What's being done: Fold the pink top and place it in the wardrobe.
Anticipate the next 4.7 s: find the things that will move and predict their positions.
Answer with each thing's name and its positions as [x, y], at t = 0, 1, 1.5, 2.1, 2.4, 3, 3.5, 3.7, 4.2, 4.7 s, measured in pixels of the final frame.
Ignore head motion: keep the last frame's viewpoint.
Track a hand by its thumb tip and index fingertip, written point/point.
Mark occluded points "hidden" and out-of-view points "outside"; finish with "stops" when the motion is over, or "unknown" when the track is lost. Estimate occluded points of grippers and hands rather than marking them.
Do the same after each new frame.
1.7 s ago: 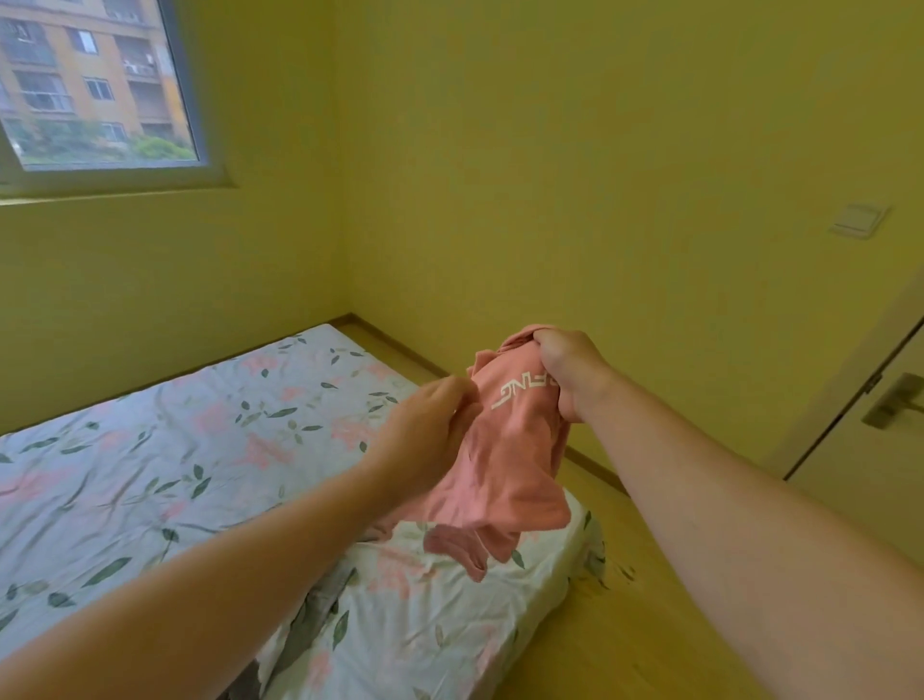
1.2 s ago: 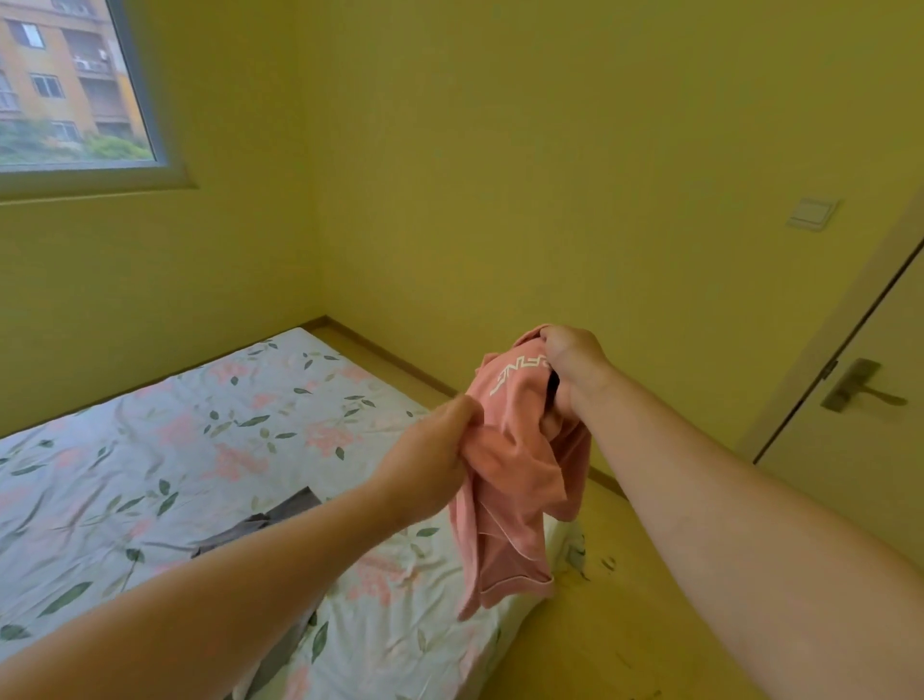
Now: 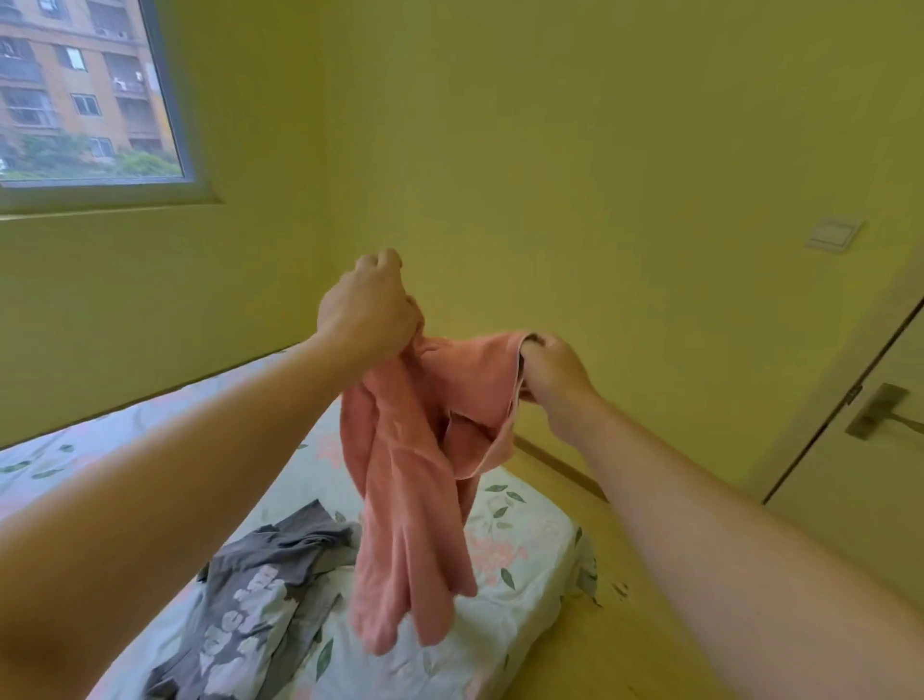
pink button-up pajama top: [414, 469] [426, 478] [453, 438] [427, 510] [412, 552] outside outside outside outside outside
left hand: [401, 295]/[396, 270] [440, 337]/[430, 355] [422, 316]/[416, 330] [345, 384]/[348, 391] [242, 424]/[275, 428] outside outside outside unknown
right hand: [520, 348]/[500, 356] [589, 336]/[569, 345] [519, 416]/[512, 360] [525, 420]/[500, 382] [508, 423]/[510, 426] [368, 507]/[357, 509] [183, 586]/[174, 614] outside/[126, 677] outside outside

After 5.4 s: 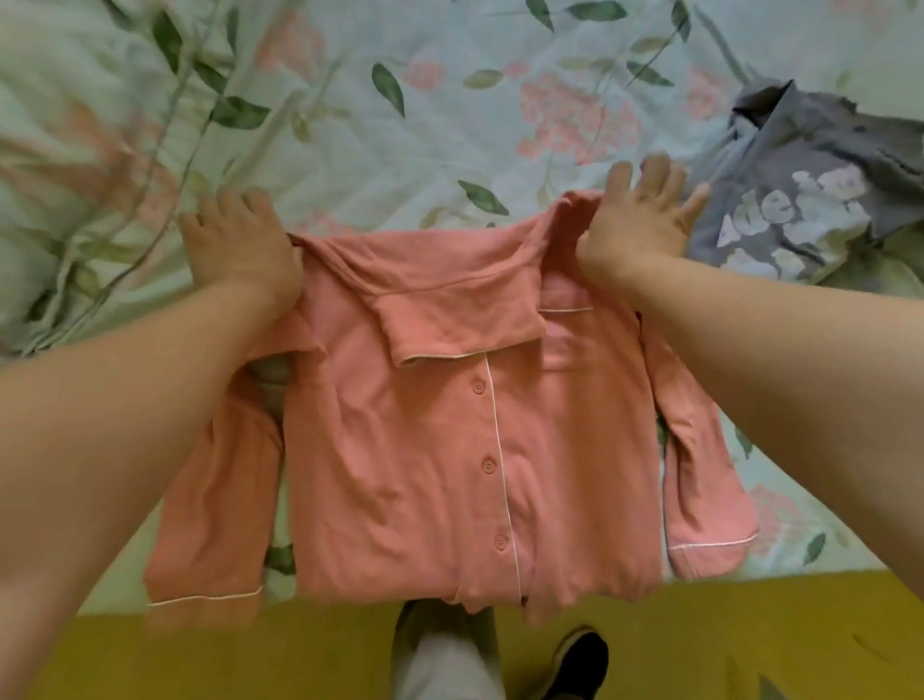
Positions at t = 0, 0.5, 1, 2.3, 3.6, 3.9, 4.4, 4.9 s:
pink button-up pajama top: [469, 419] [478, 417] [510, 379] [619, 434] [713, 399] [728, 270] [715, 267] [547, 371]
left hand: [288, 245]/[249, 211] [400, 272]/[406, 270] [509, 297]/[519, 284] [769, 256]/[783, 203] [841, 198]/[828, 187] [854, 260]/[863, 239] [868, 204]/[878, 231] [512, 205]/[546, 229]
right hand: [602, 231]/[620, 184] [511, 240]/[517, 254] [633, 326]/[670, 281] [883, 246]/[880, 230] outside outside outside [551, 200]/[534, 244]

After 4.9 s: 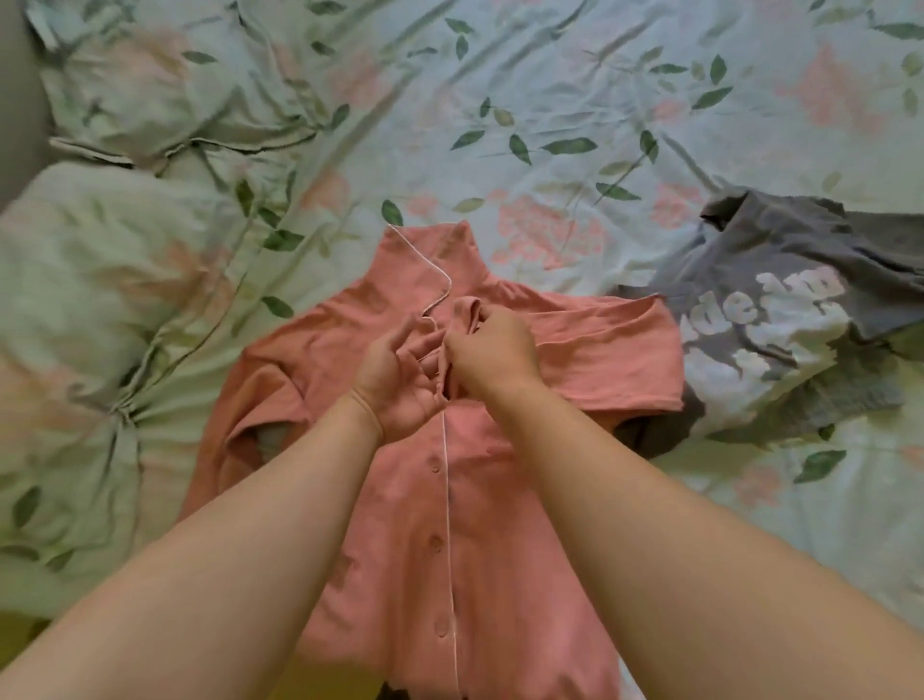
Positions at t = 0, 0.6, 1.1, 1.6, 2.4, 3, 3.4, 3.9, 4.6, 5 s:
pink button-up pajama top: [455, 455] [392, 459] [379, 467] [389, 470] [430, 459] [424, 457] [435, 456] [426, 458] [443, 469] [452, 471]
left hand: [426, 314]/[458, 333] [279, 411]/[274, 400] [207, 413]/[270, 462] [171, 409]/[183, 411] [303, 435]/[304, 385] [284, 376]/[275, 358] [304, 317]/[308, 321] [367, 390]/[358, 379] [363, 434]/[367, 417] [468, 410]/[443, 397]
right hand: [459, 310]/[448, 344] [344, 358]/[343, 357] [334, 383]/[339, 373] [344, 406]/[344, 401] [398, 340]/[427, 352] [425, 333]/[433, 340] [442, 315]/[444, 301] [449, 318]/[436, 292] [533, 299]/[519, 281] [536, 355]/[523, 355]

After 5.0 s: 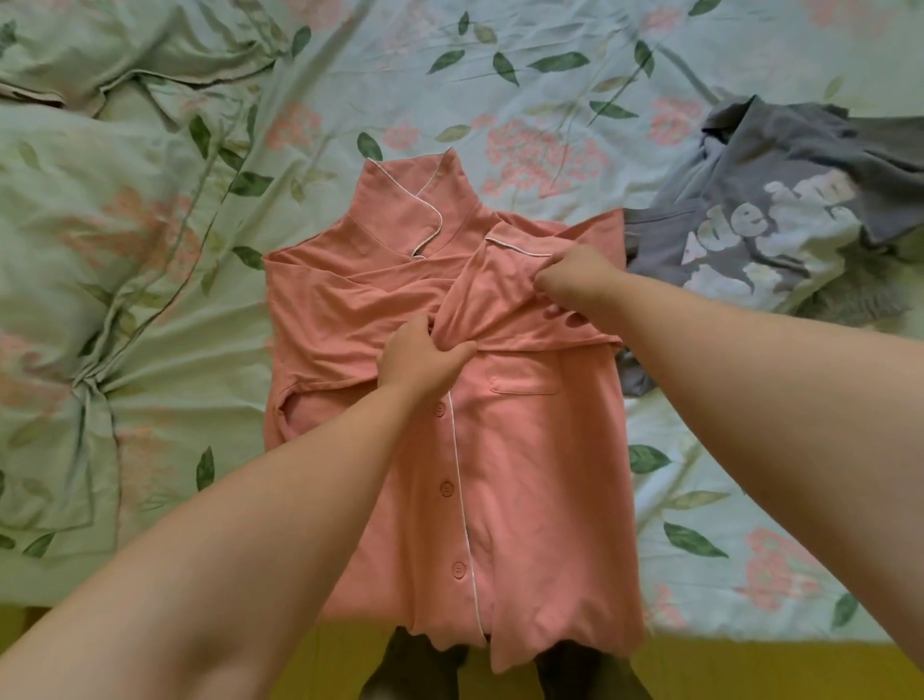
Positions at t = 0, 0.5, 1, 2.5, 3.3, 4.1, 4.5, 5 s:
pink button-up pajama top: [462, 411] [453, 409] [450, 401] [447, 409] [442, 394] [439, 417] [439, 492] [447, 516]
left hand: [475, 345]/[445, 337] [497, 430]/[515, 396] [549, 428]/[557, 413] [293, 271]/[295, 262] [305, 281]/[296, 251] [286, 323]/[298, 313] [271, 450]/[274, 461] [268, 564]/[292, 553]
right hand: [544, 281]/[529, 284] [594, 256]/[586, 305] [608, 268]/[607, 316] [577, 265]/[572, 264] [577, 258]/[573, 219] [578, 285]/[573, 281] [618, 429]/[623, 424] [636, 545]/[622, 530]

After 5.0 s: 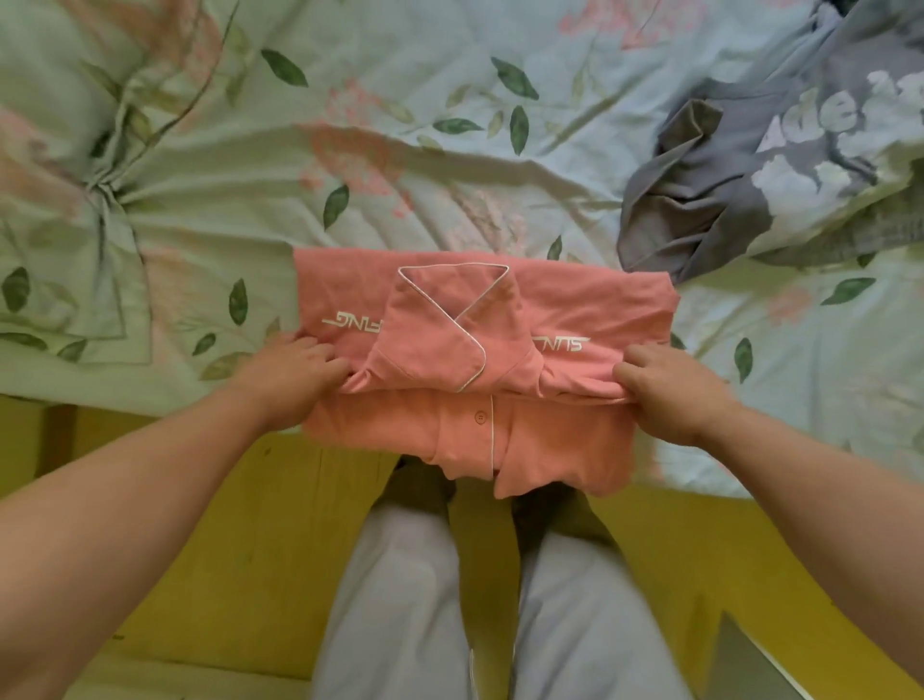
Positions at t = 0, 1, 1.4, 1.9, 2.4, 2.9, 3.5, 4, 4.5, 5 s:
pink button-up pajama top: [479, 368] [473, 248] [474, 248] [473, 243] [472, 248] [471, 251] [474, 251] [467, 195] [448, 237] [450, 264]
left hand: [309, 390]/[331, 384] [319, 121]/[319, 112] [403, 145]/[392, 154] [380, 322]/[383, 314] [387, 352]/[388, 346] [353, 151]/[362, 129] [318, 120]/[320, 129] [279, 67]/[285, 68] [259, 231]/[259, 213] [302, 332]/[298, 321]
right hand: [643, 411]/[635, 397] [649, 108]/[641, 113] [507, 163]/[524, 175] [523, 321]/[509, 301] [521, 338]/[505, 327] [585, 195]/[580, 160] [647, 146]/[642, 147] [648, 76]/[648, 75] [649, 232]/[651, 216] [597, 314]/[606, 304]

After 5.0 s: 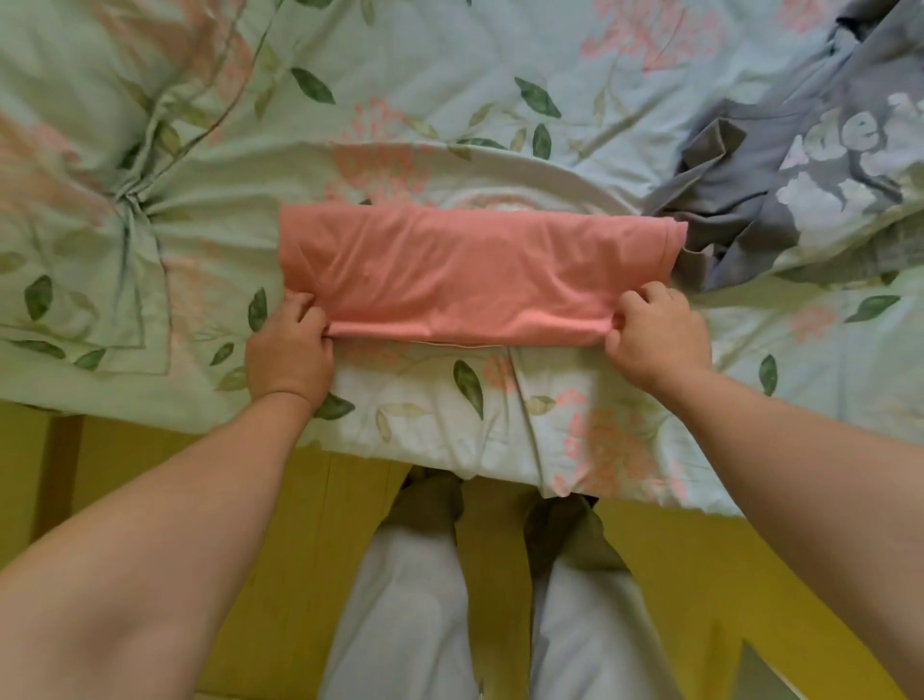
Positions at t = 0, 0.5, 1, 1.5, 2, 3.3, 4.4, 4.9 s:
pink button-up pajama top: [474, 277] [479, 277] [506, 279] [630, 308] [587, 266] [503, 311] hidden hidden
left hand: [322, 344]/[319, 332] [377, 274]/[355, 253] [505, 251]/[484, 206] [593, 308]/[578, 308] [482, 247]/[534, 268] [447, 232]/[421, 263] unknown
right hand: [621, 328]/[629, 319] [640, 258]/[667, 285] [667, 232]/[671, 263] [823, 242]/[822, 278] [520, 281]/[543, 253] [558, 269]/[552, 260] unknown

